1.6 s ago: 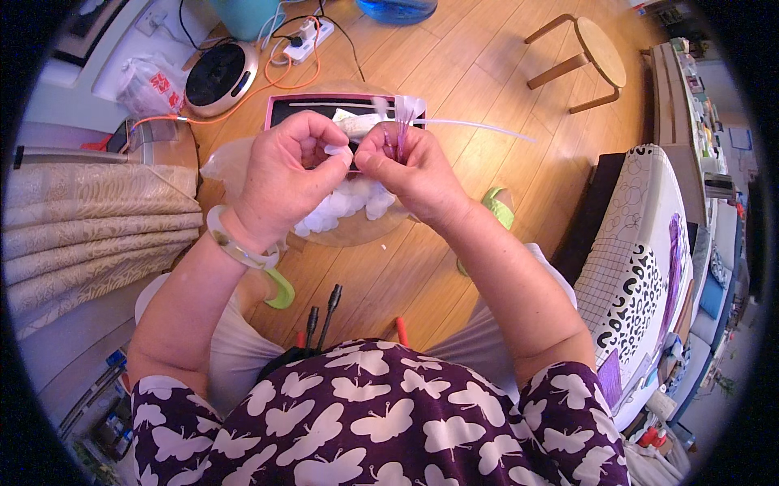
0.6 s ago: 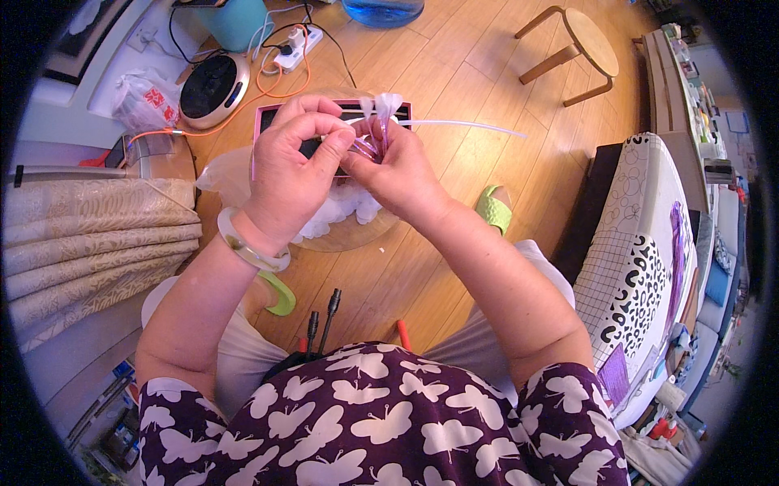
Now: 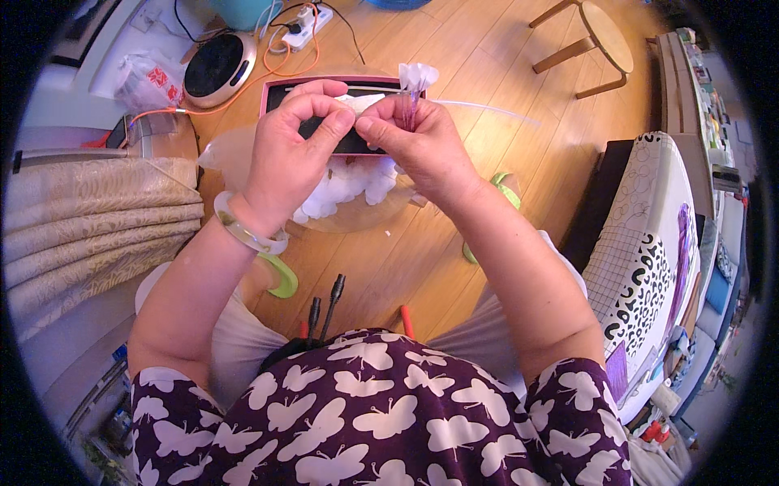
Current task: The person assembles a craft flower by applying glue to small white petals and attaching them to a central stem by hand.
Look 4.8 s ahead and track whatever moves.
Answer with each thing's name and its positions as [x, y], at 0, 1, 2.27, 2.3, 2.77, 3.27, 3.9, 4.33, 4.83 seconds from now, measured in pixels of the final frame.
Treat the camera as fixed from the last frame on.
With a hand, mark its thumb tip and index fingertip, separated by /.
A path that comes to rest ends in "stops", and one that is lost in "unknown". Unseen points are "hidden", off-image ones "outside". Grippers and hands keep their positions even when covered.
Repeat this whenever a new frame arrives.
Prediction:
bunch of purple stems with white petals: [414, 92] [440, 93] [421, 101] [420, 101] [400, 111] [426, 82] [396, 100] stops
small white petal: hidden hidden [367, 139] [365, 140] [362, 144] [340, 128] hidden hidden hidden
left hand: [347, 118]/[345, 118] [344, 174]/[342, 168] [356, 144]/[358, 144] [357, 144]/[359, 144] [357, 145]/[365, 143] [336, 128]/[338, 129] [384, 184]/[379, 185] [394, 182]/[389, 182] [398, 182]/[394, 181]
right hand: [361, 124]/[364, 127] [385, 120]/[389, 130] [370, 123]/[374, 126] [369, 124]/[373, 127] [365, 129]/[370, 123] [393, 108]/[399, 111] [386, 117]/[396, 113] stops

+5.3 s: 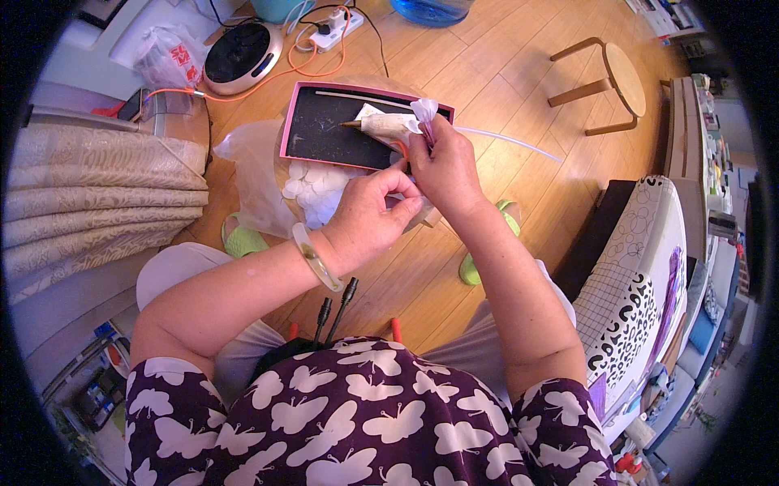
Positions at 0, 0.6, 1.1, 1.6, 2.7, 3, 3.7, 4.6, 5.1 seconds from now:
small white petal: hidden [407, 197] [363, 156] [325, 122] [332, 122] [327, 123] [338, 122] [329, 126] [337, 128]
left hand: [418, 200]/[413, 200] [417, 202]/[413, 200] [389, 181]/[387, 179] [323, 120]/[321, 122] [327, 122]/[327, 121] [322, 122]/[322, 121] [333, 119]/[332, 120] [324, 126]/[325, 124] [333, 129]/[332, 127]

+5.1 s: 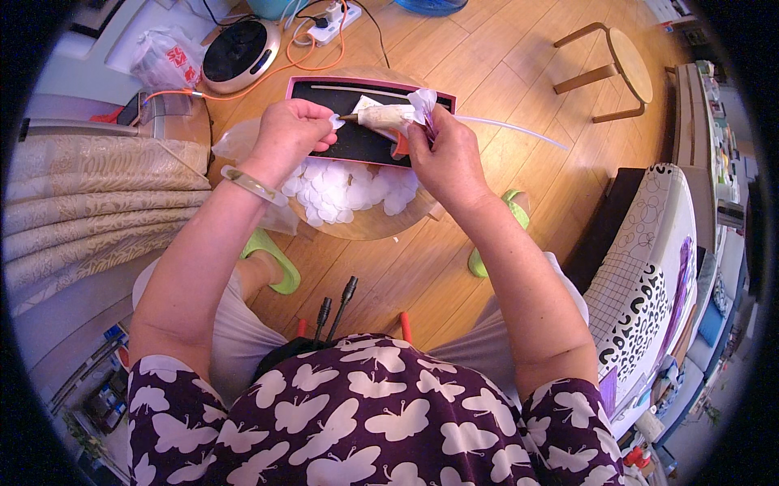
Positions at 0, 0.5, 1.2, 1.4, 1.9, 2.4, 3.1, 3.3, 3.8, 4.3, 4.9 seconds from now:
bunch of purple stems with white petals: [425, 111] [437, 109] [453, 108] [465, 122] [462, 130] [460, 128] [453, 129] stops
small white petal: [336, 122] [334, 115] [356, 135] [371, 147] [390, 166] [391, 163] [389, 164] [392, 161] stops
left hand: [331, 123]/[331, 120] [331, 113]/[331, 112] [348, 133]/[347, 131] [364, 145]/[362, 146] [384, 165]/[379, 163] [384, 165]/[381, 161] [385, 166]/[382, 162] [385, 168]/[384, 154] [381, 172]/[389, 161] [384, 167]/[386, 164] [382, 156]/[381, 152]

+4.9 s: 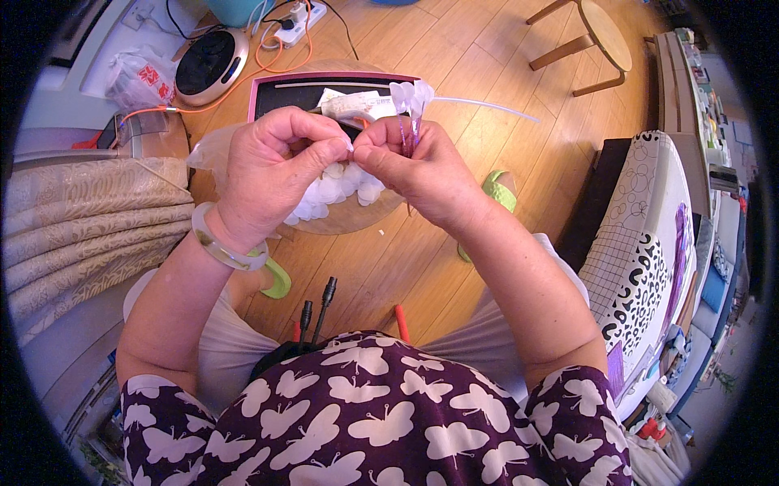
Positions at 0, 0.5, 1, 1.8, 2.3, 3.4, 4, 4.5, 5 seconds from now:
bunch of purple stems with white petals: [413, 112] [406, 114] [401, 116] [401, 112] [413, 107] [408, 107] [400, 110] [404, 106] [396, 108]
small white petal: [349, 147] [344, 146] [344, 145] [343, 141] [343, 142] [344, 140] [338, 135] [332, 128] [324, 127]
left hand: [341, 146]/[340, 143] [337, 141]/[336, 138] [341, 145]/[334, 140] [338, 142]/[337, 139] [334, 144]/[337, 133] [332, 144]/[334, 139] [331, 143]/[330, 139] [338, 141]/[330, 102] [333, 134]/[332, 100]
right hand: [357, 148]/[358, 161] [350, 150]/[355, 164] [346, 161]/[349, 166] [346, 156]/[353, 159] [354, 147]/[361, 156] [349, 148]/[355, 154] [344, 143]/[352, 150] [349, 136]/[354, 144] [345, 146]/[349, 147]

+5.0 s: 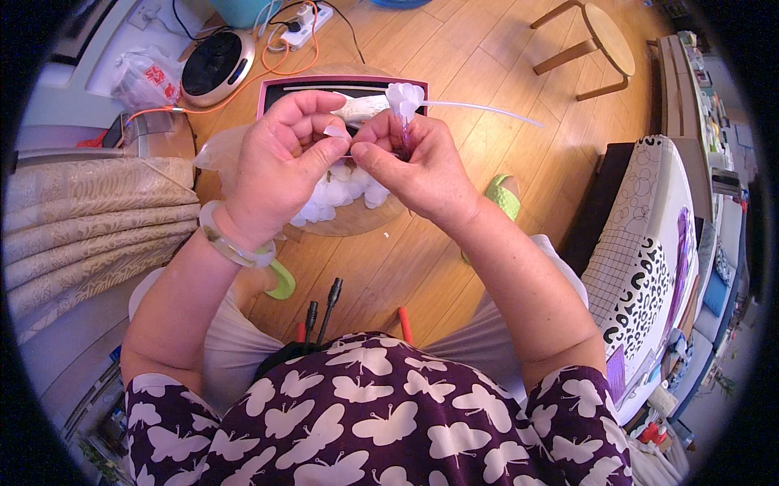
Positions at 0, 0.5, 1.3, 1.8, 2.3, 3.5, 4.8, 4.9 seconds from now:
bunch of purple stems with white petals: [404, 113] [395, 116] [397, 114] [413, 106] [416, 103] [410, 99] [377, 104] [378, 105]
small white petal: [333, 130] [333, 136] [334, 139] [338, 128] [342, 126] [390, 82] hidden hidden
left hand: [342, 138]/[341, 104] [337, 142]/[330, 116] [343, 147]/[337, 134] [333, 130]/[334, 104] [330, 131]/[329, 104] [345, 142]/[345, 138] [373, 128]/[369, 107] [374, 128]/[369, 108]
right hand: [353, 150]/[358, 150] [347, 153]/[357, 160] [349, 149]/[354, 152] [358, 139]/[362, 144] [366, 134]/[368, 138] [363, 138]/[370, 144] [341, 144]/[335, 138] [340, 144]/[334, 137]

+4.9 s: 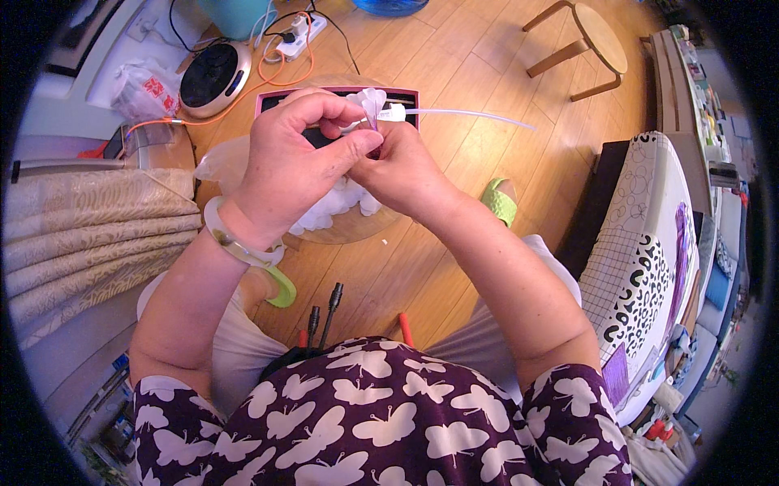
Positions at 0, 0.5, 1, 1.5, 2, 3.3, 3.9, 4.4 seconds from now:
bunch of purple stems with white petals: [371, 114] [401, 100] [393, 103] [434, 99] [452, 101] [378, 118] [388, 114] [378, 131]
left hand: [366, 137]/[360, 118] [354, 116]/[351, 116] [335, 118]/[342, 127] [341, 161]/[343, 165] [362, 215]/[364, 200] [342, 157]/[345, 135] [341, 154]/[346, 161] [342, 170]/[341, 170]
right hand: [335, 153]/[330, 147] [359, 139]/[368, 117] [348, 148]/[350, 127] [385, 124]/[387, 133] [402, 119]/[398, 125] [349, 147]/[358, 152] [356, 144]/[364, 149] [367, 164]/[374, 159]

